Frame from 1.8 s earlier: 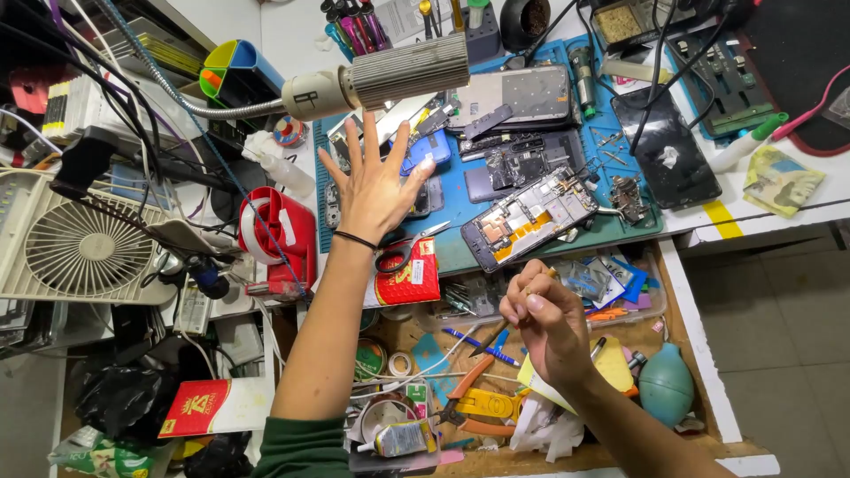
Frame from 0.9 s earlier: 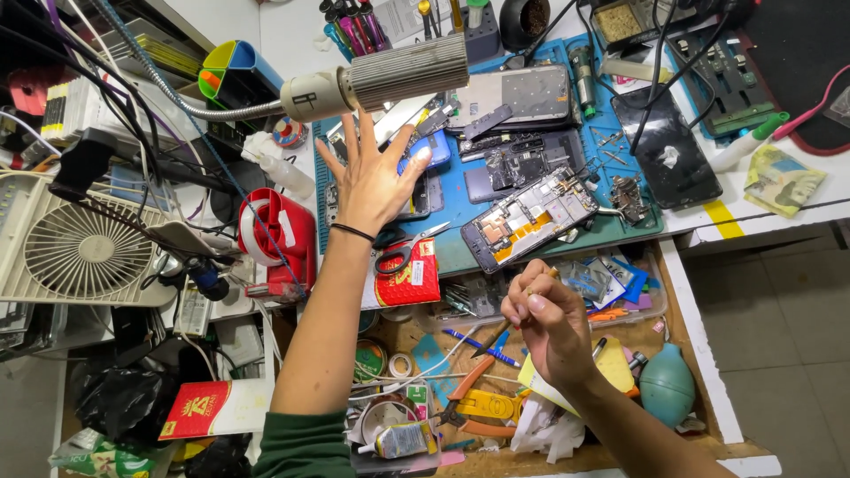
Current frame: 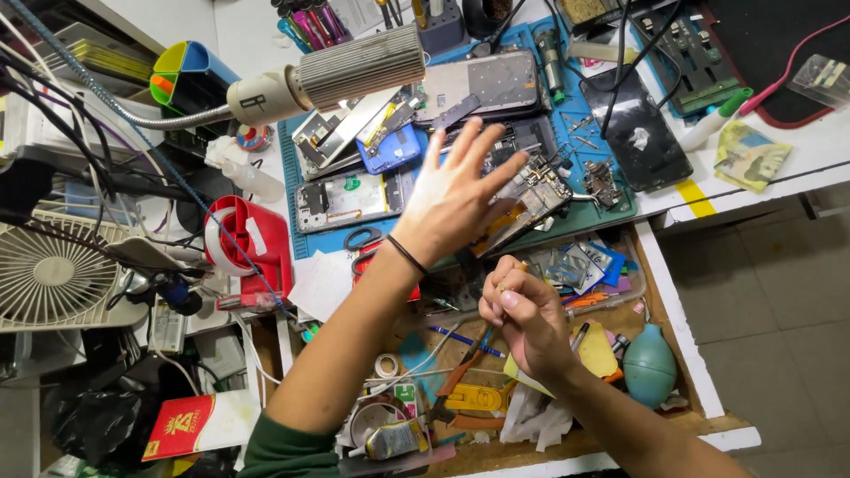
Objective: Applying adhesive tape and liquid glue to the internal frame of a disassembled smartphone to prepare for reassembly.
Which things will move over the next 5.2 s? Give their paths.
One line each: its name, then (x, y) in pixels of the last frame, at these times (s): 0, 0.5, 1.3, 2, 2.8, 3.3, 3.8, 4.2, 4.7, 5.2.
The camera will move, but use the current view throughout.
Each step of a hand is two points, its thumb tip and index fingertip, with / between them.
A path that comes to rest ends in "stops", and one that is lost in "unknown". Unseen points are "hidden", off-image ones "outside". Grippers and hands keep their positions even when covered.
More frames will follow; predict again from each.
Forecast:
gold-handled craft knife: (486, 332) (491, 334) (495, 337) (513, 335) (493, 361) stops
phone motherboard with copper shield: (538, 189) (538, 189) (538, 189) (538, 189) (538, 189) (509, 202) (515, 197) (515, 199) (394, 113) (377, 110)
tiny yellowish flex strip: (521, 267) (514, 283) (522, 280) hidden hidden hidden hidden hidden hidden hidden
left hand: (513, 201)/(525, 157) (411, 245)/(407, 232) (357, 190)/(368, 183) (408, 272)/(416, 266) (467, 216)/(461, 209) (475, 221)/(466, 206) (493, 242)/(475, 223) (481, 214)/(477, 209) (384, 116)/(369, 106) (360, 111)/(340, 103)
right hand: (503, 294)/(503, 316) (513, 291)/(516, 312) (518, 286)/(524, 307) (536, 270)/(539, 288) (479, 314)/(484, 338) stops

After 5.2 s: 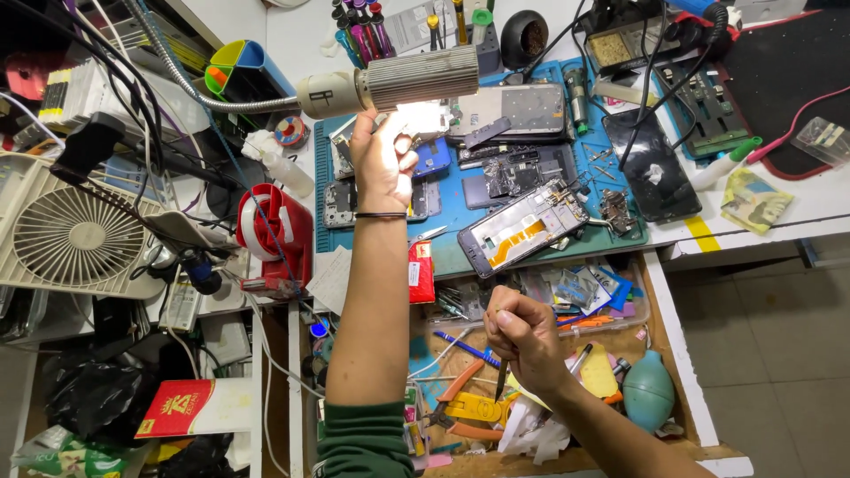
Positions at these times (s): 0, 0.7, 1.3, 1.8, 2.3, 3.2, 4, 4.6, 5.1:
phone motherboard with copper shield: (420, 119) (417, 111) (413, 111) (412, 110) (409, 110) (514, 186) (473, 130) (515, 191) (531, 217)
left hand: (401, 119)/(384, 110) (389, 110)/(383, 105) (393, 115)/(385, 118) (398, 109)/(389, 116) (404, 113)/(394, 113) (496, 203)/(481, 197) (454, 140)/(427, 156) (496, 198)/(464, 202) (498, 218)/(477, 224)

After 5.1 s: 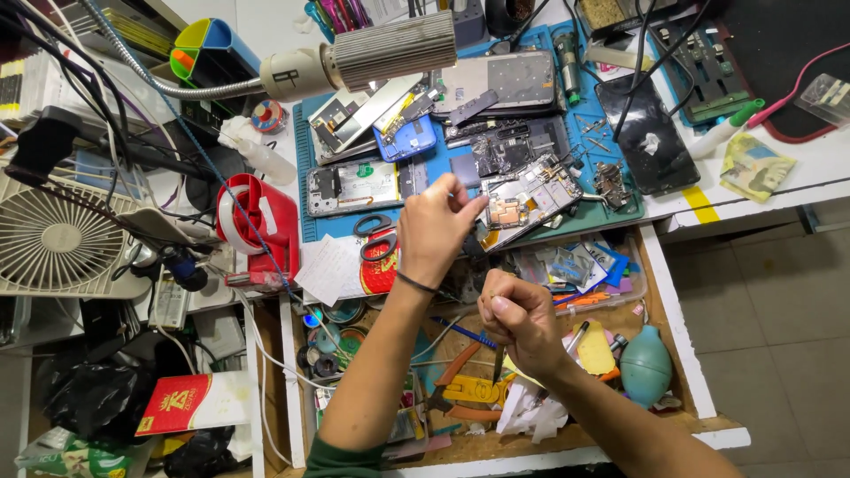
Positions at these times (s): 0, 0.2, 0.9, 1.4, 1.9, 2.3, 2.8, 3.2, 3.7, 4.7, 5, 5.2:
gold-handled craft knife: (501, 349) (510, 338) (504, 333) (498, 323) (433, 316) (404, 325) (367, 309) (372, 313) (342, 325) (368, 341) (414, 389) (429, 385)
tiny yellowish flex strip: hidden hidden hidden (517, 276) (540, 252) (500, 271) (475, 299) (585, 236) (627, 222) (513, 264) (525, 261) (492, 288)
left hand: (485, 201)/(463, 208) (458, 245)/(458, 234) (483, 289)/(483, 276) (515, 336)/(500, 276) (441, 342)/(458, 341) (441, 309)/(441, 291) (395, 280)/(399, 262) (400, 282)/(401, 259) (373, 297)/(378, 277) (416, 306)/(409, 293) (470, 332)/(463, 321) (475, 332)/(469, 324)
right hand: (491, 298)/(493, 321) (509, 280)/(509, 305) (494, 287)/(491, 308) (517, 282)/(515, 302) (538, 262)/(527, 276) (500, 277)/(490, 290) (468, 307)/(462, 321) (575, 242)/(569, 257) (611, 229)/(609, 245) (508, 273)/(503, 287) (519, 270)/(512, 280) (491, 296)/(489, 313)

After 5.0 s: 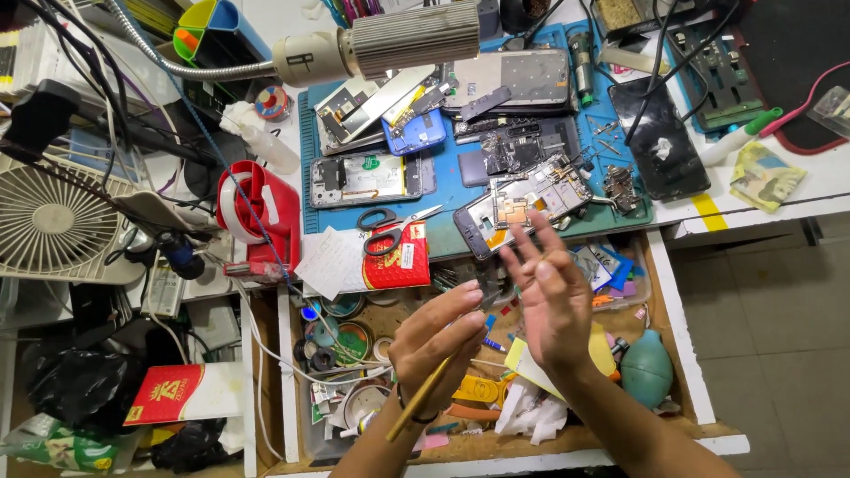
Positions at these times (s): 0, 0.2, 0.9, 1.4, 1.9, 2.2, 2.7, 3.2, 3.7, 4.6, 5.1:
gold-handled craft knife: (428, 386) (443, 383) (452, 378) stops
tiny yellowish flex strip: (542, 260) (506, 287) (506, 290) stops
right hand: (535, 269)/(527, 279) (505, 294)/(501, 311) (507, 304)/(504, 317) stops

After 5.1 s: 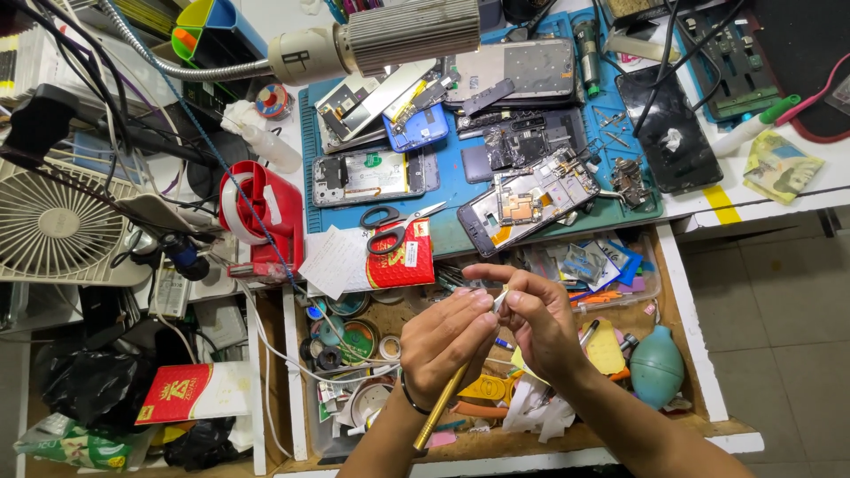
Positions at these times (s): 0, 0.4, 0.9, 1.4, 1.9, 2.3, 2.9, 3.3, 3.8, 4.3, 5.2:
gold-handled craft knife: (456, 377) (456, 375) (452, 377) (438, 380) (461, 365) (438, 358) (443, 349) (440, 343) (447, 316) (436, 339) (439, 301)
tiny yellowish flex strip: (506, 289) (504, 291) (503, 292) (501, 300) (493, 304) (486, 312) (480, 304) (496, 298) (486, 312) (491, 298) (492, 292)
left hand: (497, 325)/(497, 319) (497, 323)/(495, 319) (494, 325)/(494, 319) (478, 328)/(476, 320) (494, 328)/(481, 308) (490, 319)/(490, 303) (478, 298)/(481, 295) (450, 335)/(470, 324) (486, 319)/(484, 315) (475, 307)/(482, 302) (488, 296)/(490, 303)
right hand: (509, 300)/(509, 317) (507, 299)/(507, 315) (505, 302)/(508, 319) (502, 306)/(508, 324) (499, 313)/(503, 332) (495, 320)/(501, 339) (489, 322)/(498, 338) (505, 303)/(511, 324) (490, 318)/(492, 333) (505, 295)/(505, 316) (496, 299)/(495, 309)

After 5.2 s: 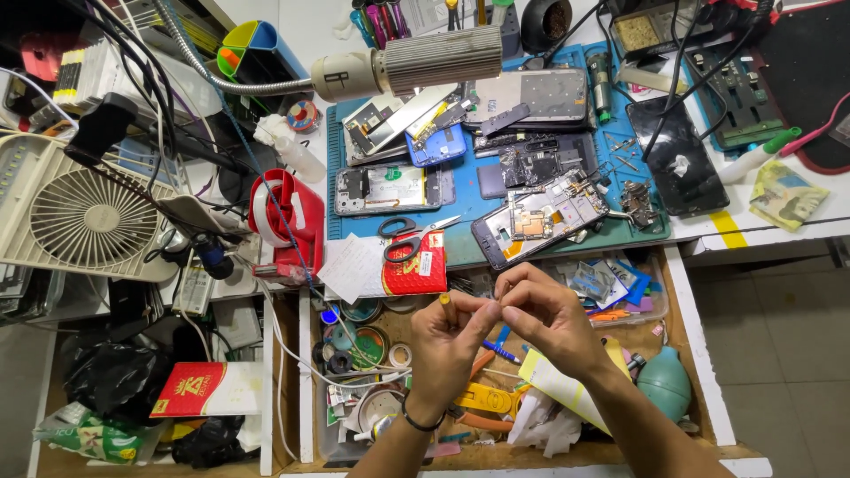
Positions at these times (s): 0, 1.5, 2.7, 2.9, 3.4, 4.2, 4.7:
gold-handled craft knife: (449, 311) (428, 274) (438, 342) stops
tiny yellowish flex strip: (499, 304) (509, 290) (518, 287) stops
left hand: (496, 307)/(497, 315) (458, 274)/(488, 284) (496, 316)/(494, 311) stops
right hand: (503, 311)/(501, 322) (510, 297)/(510, 326) (520, 292)/(515, 316) stops

